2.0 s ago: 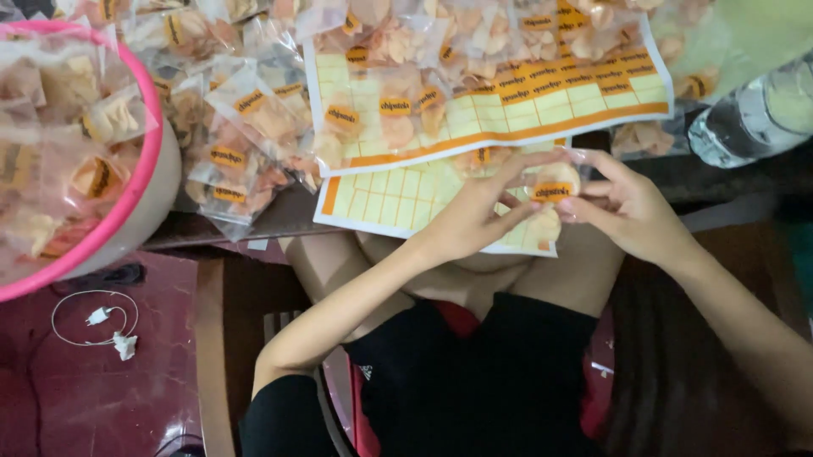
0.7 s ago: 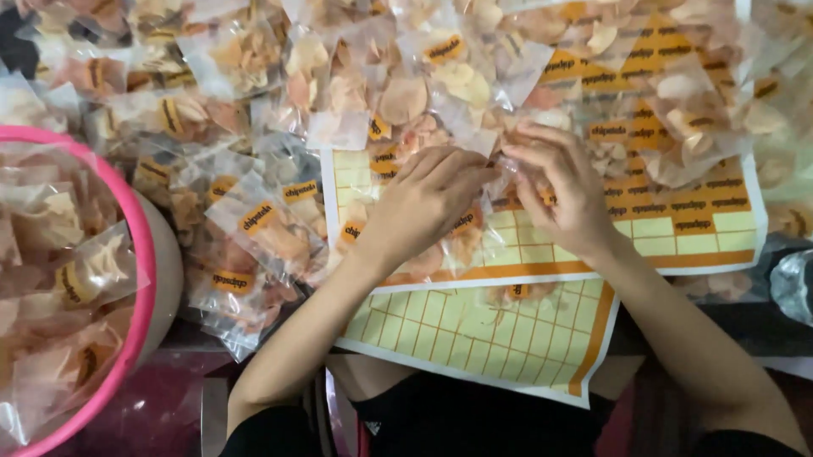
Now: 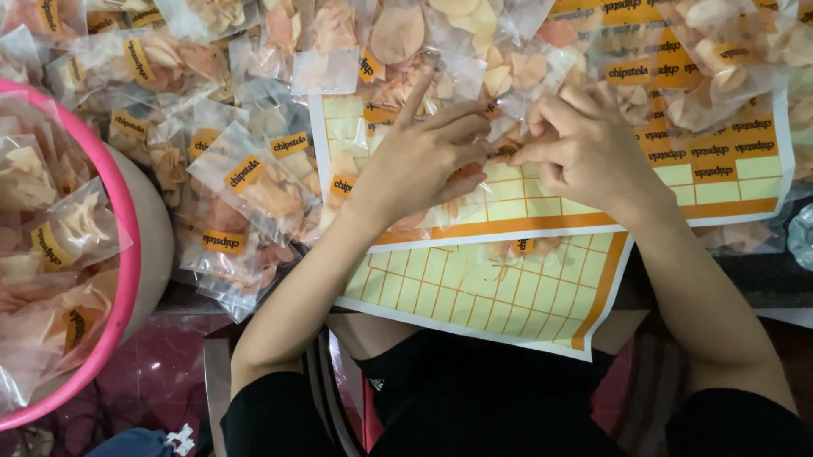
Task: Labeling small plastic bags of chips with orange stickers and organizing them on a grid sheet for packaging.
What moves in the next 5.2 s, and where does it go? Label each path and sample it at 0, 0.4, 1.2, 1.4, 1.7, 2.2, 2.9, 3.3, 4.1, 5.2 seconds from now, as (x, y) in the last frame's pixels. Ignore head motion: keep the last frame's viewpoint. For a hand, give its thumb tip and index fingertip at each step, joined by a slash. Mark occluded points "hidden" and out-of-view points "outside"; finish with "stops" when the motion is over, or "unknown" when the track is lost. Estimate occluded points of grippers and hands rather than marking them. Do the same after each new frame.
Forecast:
left hand: (483, 170)/(475, 159) (464, 175)/(475, 146) (462, 178)/(484, 156) (466, 179)/(479, 159) (462, 178)/(470, 161) (460, 179)/(487, 147) (464, 177)/(477, 162) (458, 184)/(476, 162) (484, 156)/(478, 155) (440, 165)/(462, 158)
right hand: (545, 140)/(509, 157) (505, 171)/(507, 135) (512, 176)/(500, 163) (503, 185)/(494, 163) (497, 192)/(494, 169) (500, 185)/(498, 175) (493, 189)/(493, 175) (490, 182)/(496, 174) (498, 178)/(501, 163) (465, 191)/(442, 171)

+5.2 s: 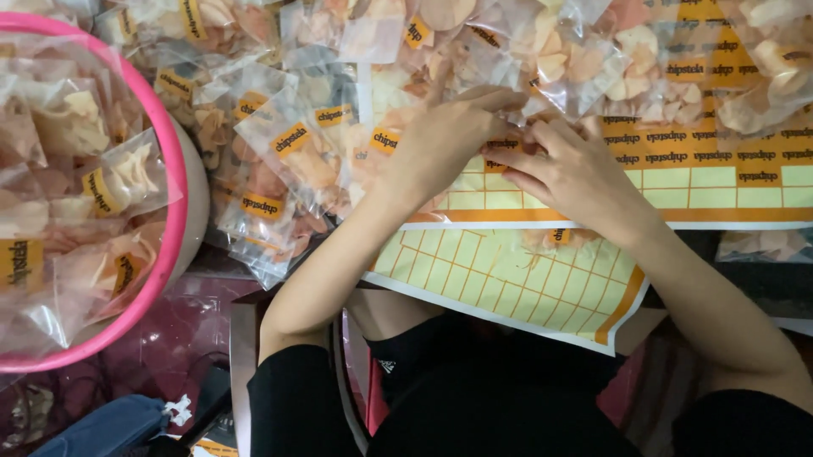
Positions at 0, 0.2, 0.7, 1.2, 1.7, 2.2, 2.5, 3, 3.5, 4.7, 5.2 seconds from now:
left hand: (491, 145)/(514, 140) (491, 146)/(504, 142) (491, 143)/(502, 141) (482, 174)/(493, 152) (483, 171)/(506, 139) (482, 174)/(504, 142) (483, 173)/(511, 135) (483, 175)/(511, 137) (481, 174)/(508, 138) (480, 175)/(504, 136) (481, 175)/(511, 134)
right hand: (511, 175)/(491, 152) (507, 168)/(489, 150) (506, 171)/(500, 147) (534, 182)/(525, 167) (544, 188)/(523, 178) (548, 183)/(530, 177) (542, 185)/(526, 176) (534, 190)/(536, 172) (537, 178)/(534, 167) (543, 156)/(527, 161) (542, 156)/(526, 164)

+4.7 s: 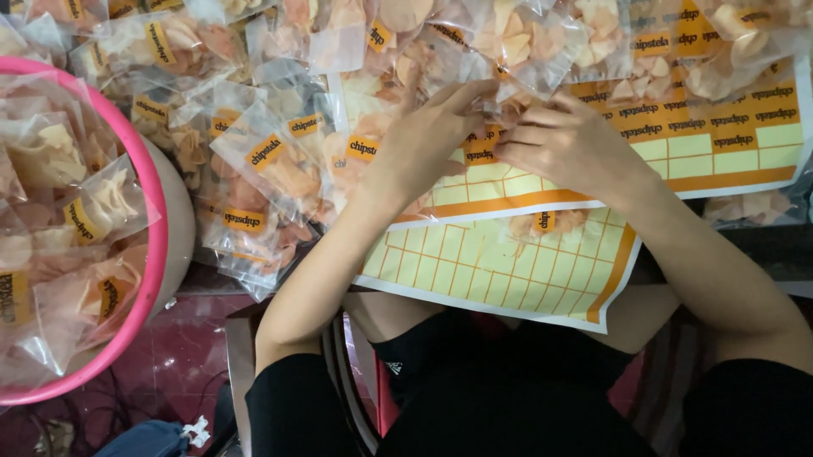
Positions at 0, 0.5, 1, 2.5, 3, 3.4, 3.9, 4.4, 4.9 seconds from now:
left hand: (456, 170)/(475, 129) (457, 169)/(481, 126) (459, 172)/(483, 129) (489, 169)/(507, 143) (487, 170)/(505, 145) (495, 164)/(504, 146) stops
right hand: (515, 144)/(500, 151) (515, 145)/(500, 154) (504, 152)/(505, 148) (517, 136)/(522, 130) (514, 137)/(520, 134) (515, 138)/(517, 133) (511, 141)/(515, 134) (520, 136)/(510, 111) (513, 140)/(501, 123)

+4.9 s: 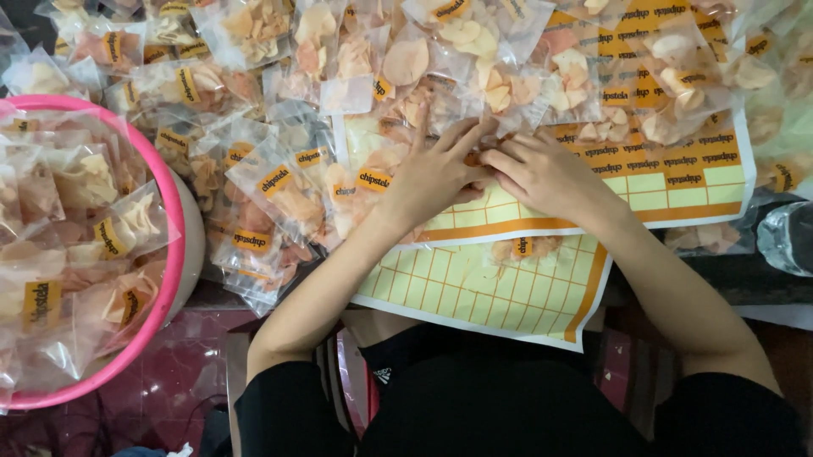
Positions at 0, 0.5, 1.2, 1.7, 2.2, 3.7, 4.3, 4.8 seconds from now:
left hand: (474, 194)/(484, 177) (473, 195)/(483, 181) (475, 194)/(484, 175) (474, 190)/(483, 171) (466, 179)/(480, 171) (464, 172)/(487, 179) (472, 171)/(469, 179) (465, 166)/(473, 166)
right hand: (492, 174)/(481, 159) (492, 174)/(484, 162) (492, 174)/(486, 164) (487, 174)/(484, 158) (488, 176)/(484, 155) (492, 178)/(488, 165) (493, 177)/(491, 167) (496, 182)/(480, 179)

